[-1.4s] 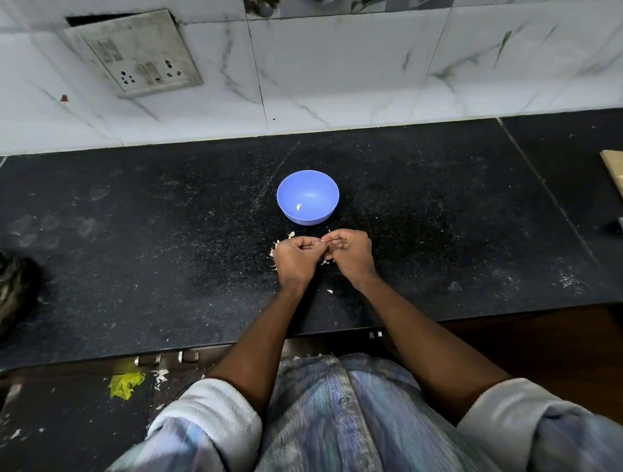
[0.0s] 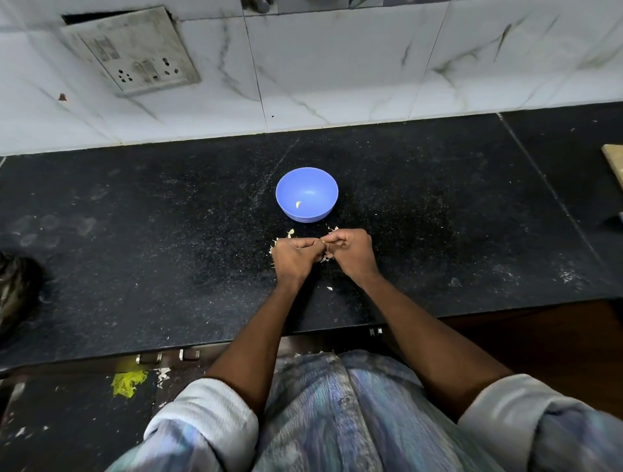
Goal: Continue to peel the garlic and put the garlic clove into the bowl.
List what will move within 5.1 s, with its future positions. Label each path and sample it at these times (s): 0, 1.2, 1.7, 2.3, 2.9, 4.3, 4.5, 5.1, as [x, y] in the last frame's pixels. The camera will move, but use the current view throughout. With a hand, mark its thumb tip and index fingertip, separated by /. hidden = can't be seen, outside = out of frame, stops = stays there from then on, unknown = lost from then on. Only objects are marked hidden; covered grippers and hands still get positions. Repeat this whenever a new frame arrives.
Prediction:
left hand: [321, 246]/[327, 244] [317, 244]/[320, 243] [316, 246]/[322, 244] [318, 242]/[318, 242] [316, 246]/[316, 247] [312, 251]/[319, 243] [309, 239]/[311, 241] [308, 239]/[312, 239]

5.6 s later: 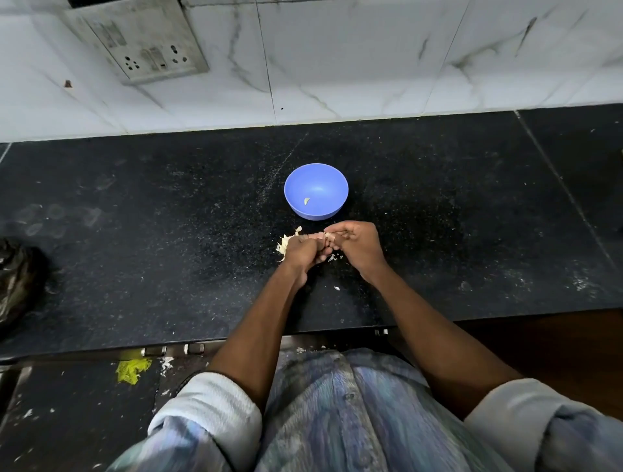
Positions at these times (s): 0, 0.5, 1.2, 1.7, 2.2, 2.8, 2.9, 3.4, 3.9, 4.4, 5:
left hand: [321, 245]/[332, 242] [324, 246]/[322, 235] [331, 242]/[332, 237] [317, 242]/[326, 237] [327, 235]/[331, 234] [324, 235]/[328, 237] [324, 235]/[327, 236] [322, 235]/[329, 233] [334, 240]/[337, 239] [328, 237]/[334, 239] [334, 237]/[332, 235]
right hand: [333, 239]/[327, 233] [336, 238]/[332, 231] [336, 238]/[334, 237] [332, 239]/[329, 238] [338, 236]/[336, 235] [334, 235]/[332, 233] [334, 234]/[331, 233] [341, 228]/[339, 227] [338, 236]/[337, 235] [339, 234]/[336, 233] [336, 239]/[334, 232]

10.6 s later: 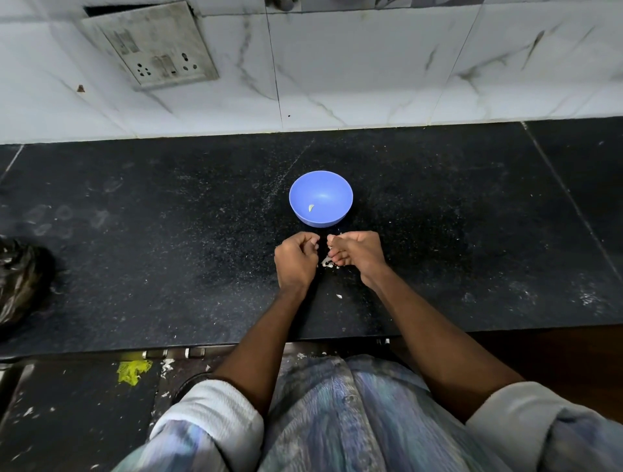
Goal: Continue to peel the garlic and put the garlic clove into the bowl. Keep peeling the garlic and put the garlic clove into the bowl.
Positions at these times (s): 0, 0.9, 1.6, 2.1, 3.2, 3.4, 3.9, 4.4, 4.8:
small garlic clove: [331, 240] [327, 210] [321, 210] stops
small garlic clove: hidden hidden hidden [293, 249] [334, 239] [333, 240] [332, 239] [335, 246] [339, 250]
left hand: [309, 245]/[319, 244] [296, 249]/[311, 236] [279, 266]/[287, 251] [275, 254]/[285, 242] [330, 239]/[333, 236] [327, 242]/[328, 239] [325, 241]/[328, 240] [331, 251]/[335, 251] [336, 252]/[338, 255]
right hand: [331, 241]/[331, 247] [332, 212]/[327, 214] [306, 255]/[299, 253] [301, 255]/[297, 250] [336, 246]/[334, 239] [332, 249]/[333, 243] [332, 246]/[333, 240] [339, 247]/[336, 240] [344, 249]/[340, 245]

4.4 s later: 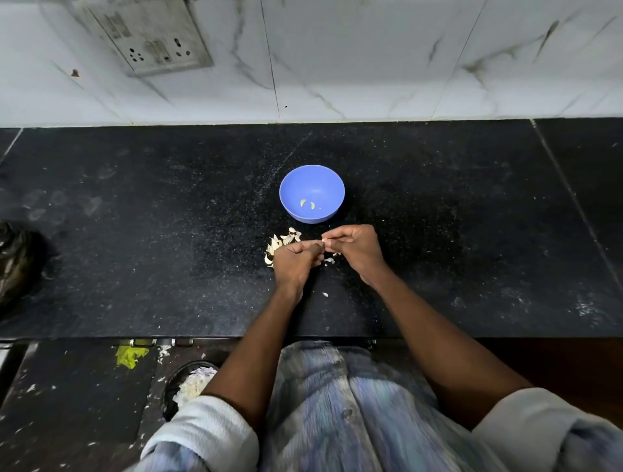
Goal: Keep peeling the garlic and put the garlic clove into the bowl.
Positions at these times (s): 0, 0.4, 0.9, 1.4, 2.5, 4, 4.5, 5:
left hand: [319, 248]/[322, 247] [323, 248]/[325, 251] [326, 251]/[326, 254] [328, 250]/[326, 254] [325, 239]/[326, 239] [318, 242]/[322, 244] [328, 242]/[328, 249] [318, 232]/[326, 242]

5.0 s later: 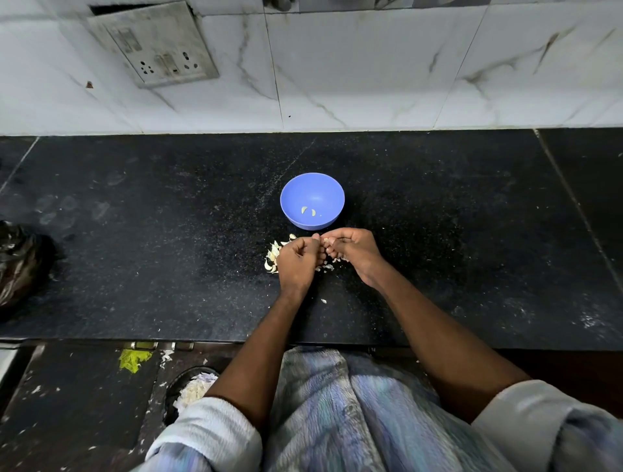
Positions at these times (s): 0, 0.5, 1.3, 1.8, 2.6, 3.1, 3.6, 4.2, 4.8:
left hand: [318, 239]/[325, 249] [317, 247]/[321, 253] [320, 245]/[322, 243] [319, 247]/[317, 244] [316, 251]/[322, 249] [315, 249]/[323, 251] [313, 249]/[316, 245] [320, 256]/[318, 249] [315, 249]/[313, 245]

